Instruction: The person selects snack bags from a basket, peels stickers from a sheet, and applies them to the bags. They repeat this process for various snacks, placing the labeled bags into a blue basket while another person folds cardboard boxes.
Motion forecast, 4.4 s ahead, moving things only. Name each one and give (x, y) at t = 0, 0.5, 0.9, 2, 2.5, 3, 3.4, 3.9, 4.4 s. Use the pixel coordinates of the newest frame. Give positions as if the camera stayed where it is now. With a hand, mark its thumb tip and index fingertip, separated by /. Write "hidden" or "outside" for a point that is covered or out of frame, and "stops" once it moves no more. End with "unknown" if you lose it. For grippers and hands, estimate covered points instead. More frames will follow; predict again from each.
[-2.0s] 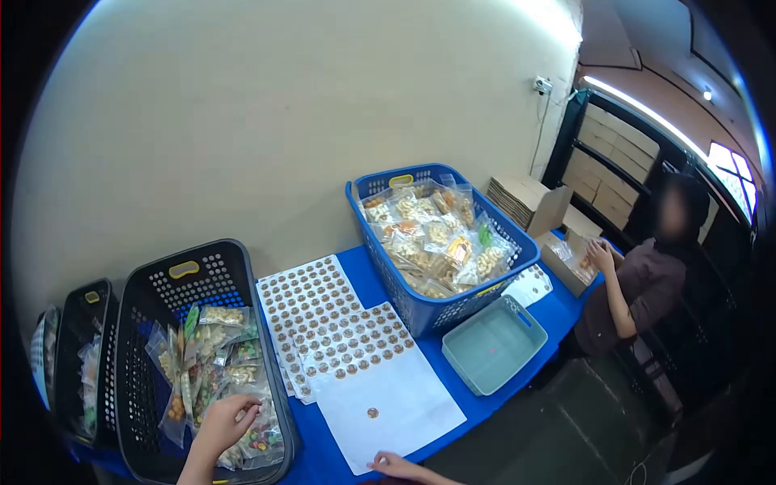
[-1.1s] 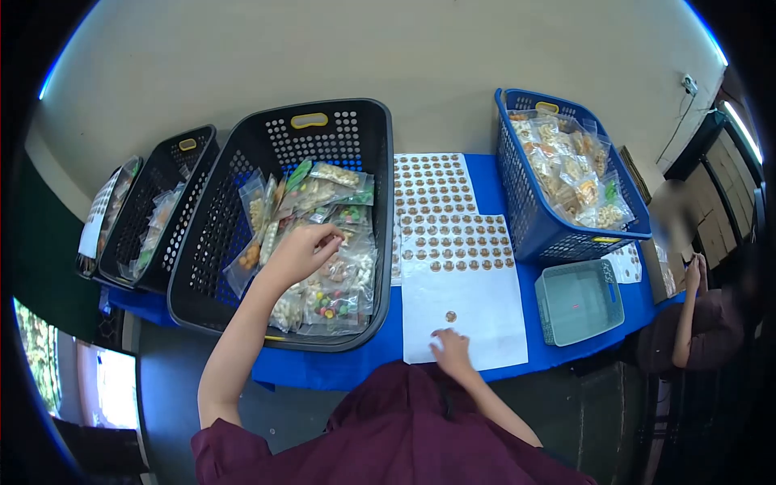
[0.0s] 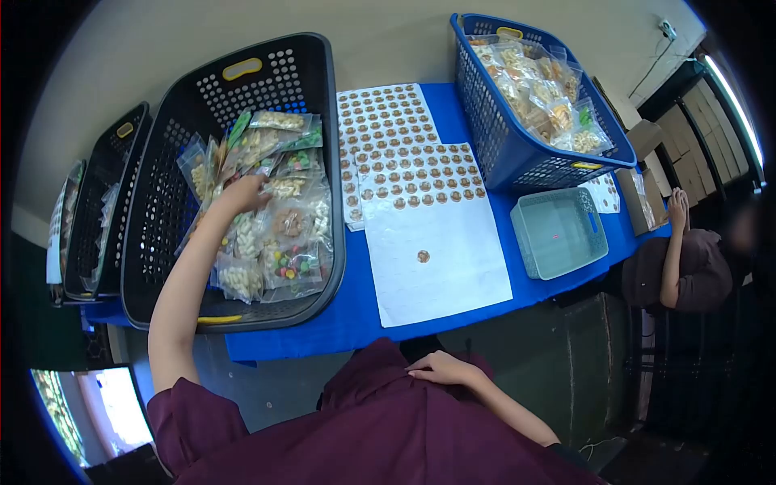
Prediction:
clear bag of brown snacks: (291, 223) (291, 223) (291, 223) (291, 223) (291, 223) (291, 223) (290, 224) (288, 226) (289, 195)
left hand: (269, 198)/(266, 183) (268, 205)/(263, 193) (269, 219)/(265, 203) (355, 371)/(350, 364) (344, 380)/(345, 371) (261, 387)/(260, 372) (277, 220)/(279, 210) (294, 256)/(298, 213) (290, 209)/(286, 192)
right hand: (413, 373)/(410, 371) (409, 370)/(403, 362) (385, 352)/(383, 350) (413, 371)/(423, 361) (381, 368)/(371, 360) (421, 345)/(419, 346) (358, 338)/(361, 334) (381, 343)/(381, 341) (412, 333)/(408, 332)

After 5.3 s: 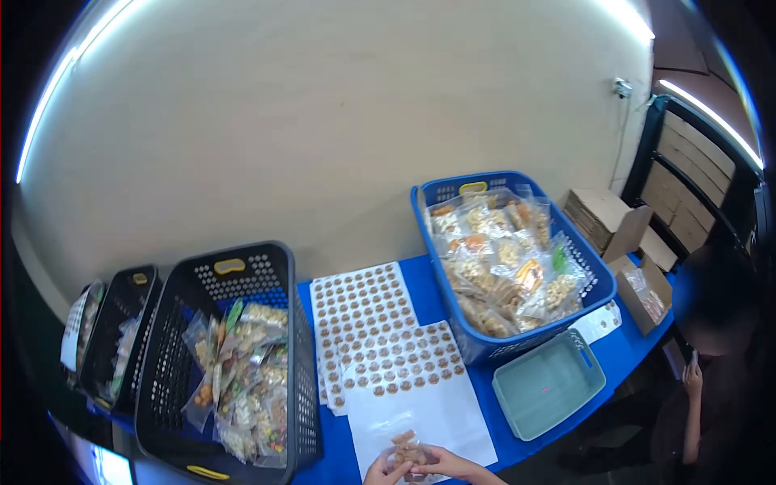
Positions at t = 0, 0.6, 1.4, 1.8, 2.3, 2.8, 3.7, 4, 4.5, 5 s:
clear bag of brown snacks: (406, 452) (229, 456) (237, 451) (237, 456) (252, 465) (468, 412) (471, 412) (471, 407) (477, 404) (479, 410)
round brown sticker: hidden (375, 379) (380, 399) (451, 430) (495, 407) (484, 416) (468, 418) (470, 417) stops
left hand: (408, 465)/(399, 446) (234, 465)/(213, 449) (239, 457)/(228, 445) (240, 458)/(231, 445) (247, 470)/(234, 452) (453, 411)/(458, 401) (472, 426)/(466, 408) (473, 423)/(466, 406) (477, 419)/(467, 403) (480, 425)/(470, 404)
right hand: (415, 463)/(407, 452) (374, 398)/(376, 383) (382, 397)/(382, 396) (453, 423)/(450, 426) (502, 406)/(500, 402) (492, 412)/(497, 391) (481, 411)/(498, 386) (486, 410)/(482, 383) (484, 392)/(478, 393) (483, 400)/(479, 402)

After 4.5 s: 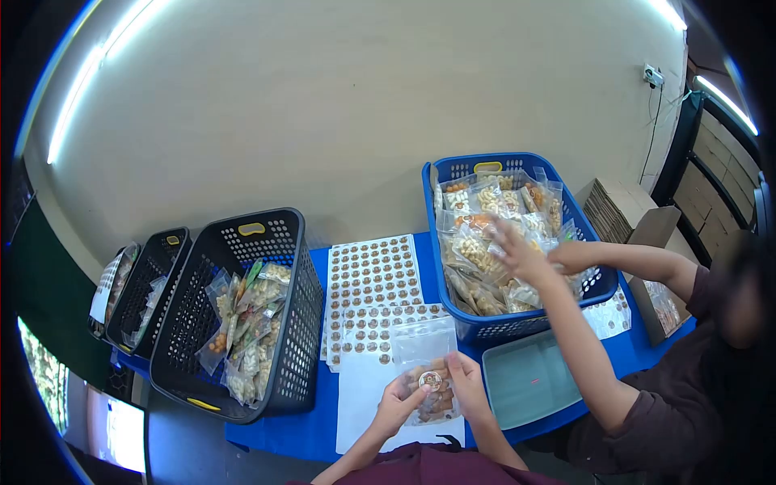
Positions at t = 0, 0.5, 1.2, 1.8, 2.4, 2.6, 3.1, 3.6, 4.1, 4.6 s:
clear bag of brown snacks: (428, 372) (428, 377) (425, 380) (407, 376) (414, 380) (419, 381) (417, 382) (421, 380) (420, 376) (422, 372)
round brown sticker: (429, 381) (427, 385) (427, 389) (411, 382) (417, 388) (420, 388) (419, 391) (422, 389) stops
left hand: (429, 388)/(427, 372) (430, 395)/(427, 373) (422, 390)/(426, 378) (397, 382)/(406, 373) (413, 395)/(412, 378) (413, 392)/(417, 379) (410, 389)/(416, 377) (417, 386)/(422, 375) stops
right hand: (440, 363)/(436, 364) (436, 371)/(434, 372) (437, 378)/(432, 375) (424, 380)/(418, 372) (424, 387)/(418, 381) (422, 388)/(423, 385) (431, 378)/(427, 385) (428, 385)/(431, 385) (431, 379)/(433, 374) (425, 381)/(427, 373)

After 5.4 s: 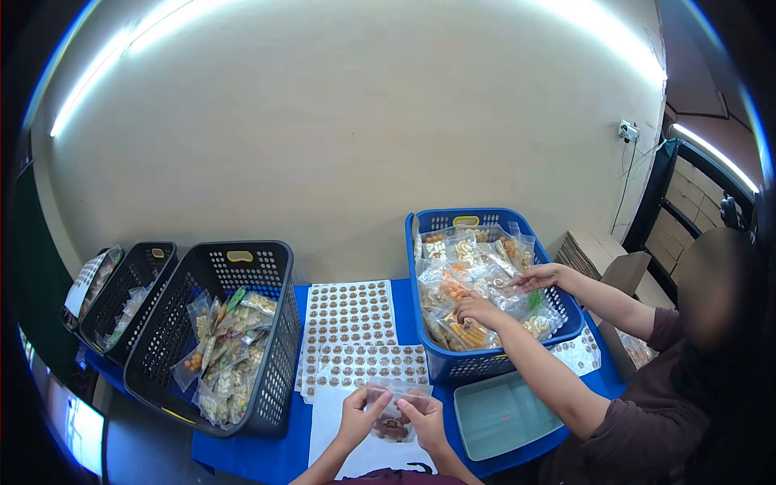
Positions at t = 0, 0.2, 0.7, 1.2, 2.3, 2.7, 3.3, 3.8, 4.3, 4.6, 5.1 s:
clear bag of brown snacks: (395, 413) (397, 422) (387, 410) (368, 409) (390, 427) (370, 409) (402, 390) (356, 378) (387, 404) (368, 391) (492, 312)
round brown sticker: hidden hidden hidden hidden hidden hidden hidden (363, 380) (380, 396) (366, 391) (483, 311)
left hand: (388, 395)/(388, 396) (390, 398)/(392, 400) (373, 394)/(373, 397) (360, 385)/(364, 386) (389, 405)/(389, 402) (362, 384)/(361, 391) (384, 393)/(369, 374) (365, 394)/(368, 383) (381, 407)/(394, 402) (371, 399)/(382, 397) (297, 389)/(297, 368)
right hand: (400, 402)/(398, 402) (401, 402)/(398, 405) (392, 406)/(384, 401) (393, 409)/(379, 396) (397, 407)/(395, 401) (389, 408)/(389, 404) (424, 390)/(419, 389) (400, 399)/(409, 382) (403, 414)/(400, 428) (390, 421)/(385, 428) (453, 357)/(444, 372)

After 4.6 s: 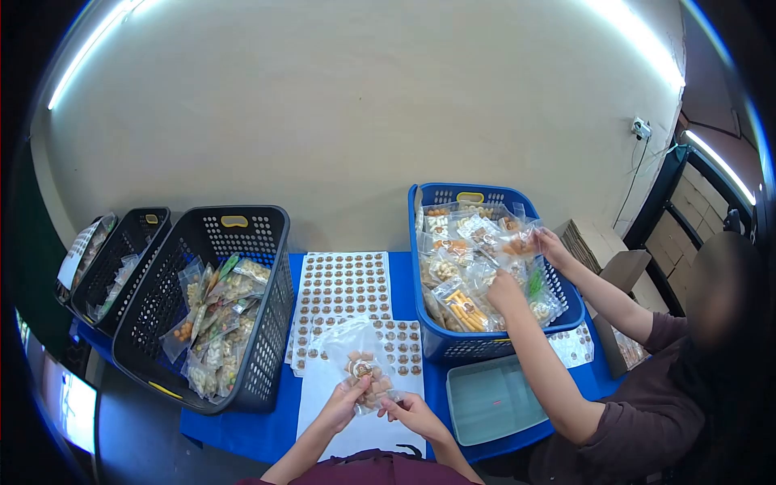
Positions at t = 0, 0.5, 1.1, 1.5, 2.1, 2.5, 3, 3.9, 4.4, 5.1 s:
clear bag of brown snacks: (360, 367) (492, 293) (475, 317) stops
clear bag of colorful candies: (221, 319) (221, 319) (221, 319) (221, 319) (221, 319) (221, 319) (214, 294) (417, 353) (335, 370) (233, 359)
round brown sticker: (360, 369) (488, 292) hidden hidden hidden hidden hidden hidden hidden hidden
left hand: (365, 378)/(376, 376) (287, 366)/(288, 343) (203, 258)/(206, 247) (233, 338)/(231, 330) (247, 358)/(241, 337) (238, 349)/(235, 331) (228, 287)/(226, 281) (384, 406)/(375, 353) (331, 377)/(342, 377) (233, 373)/(228, 360)
right hand: (383, 402)/(378, 409) (453, 339)/(443, 354) (459, 383)/(462, 389) (457, 401)/(458, 391) (427, 400)/(429, 393) (437, 396)/(440, 390) (431, 399)/(434, 392) (419, 375)/(414, 362) (408, 373)/(407, 368) (342, 387)/(357, 363)

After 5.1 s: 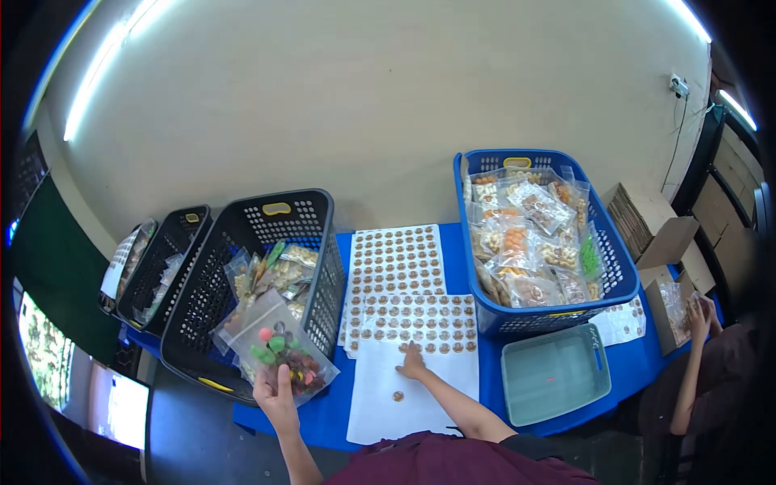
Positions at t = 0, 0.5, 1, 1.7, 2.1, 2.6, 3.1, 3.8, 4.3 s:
clear bag of colorful candies: (281, 352) (258, 346) (266, 345) (395, 357) (419, 357) stops
round brown sticker: (416, 348) (405, 349) (417, 351) (410, 367) (422, 367) stops
left hand: (282, 366)/(277, 353) (249, 357)/(259, 354) (259, 358)/(268, 352) (392, 371)/(394, 358) (408, 364)/(413, 360) (420, 373)/(417, 364) (424, 376)/(422, 364) (406, 366)/(413, 357) (416, 373)/(417, 356)
right hand: (396, 367)/(411, 341) (396, 373)/(407, 344) (414, 356)/(416, 350) (417, 364)/(416, 352) (431, 364)/(438, 346) (431, 357)/(448, 337) (435, 356)/(434, 346) (433, 366)/(428, 356) (433, 367)/(430, 358)

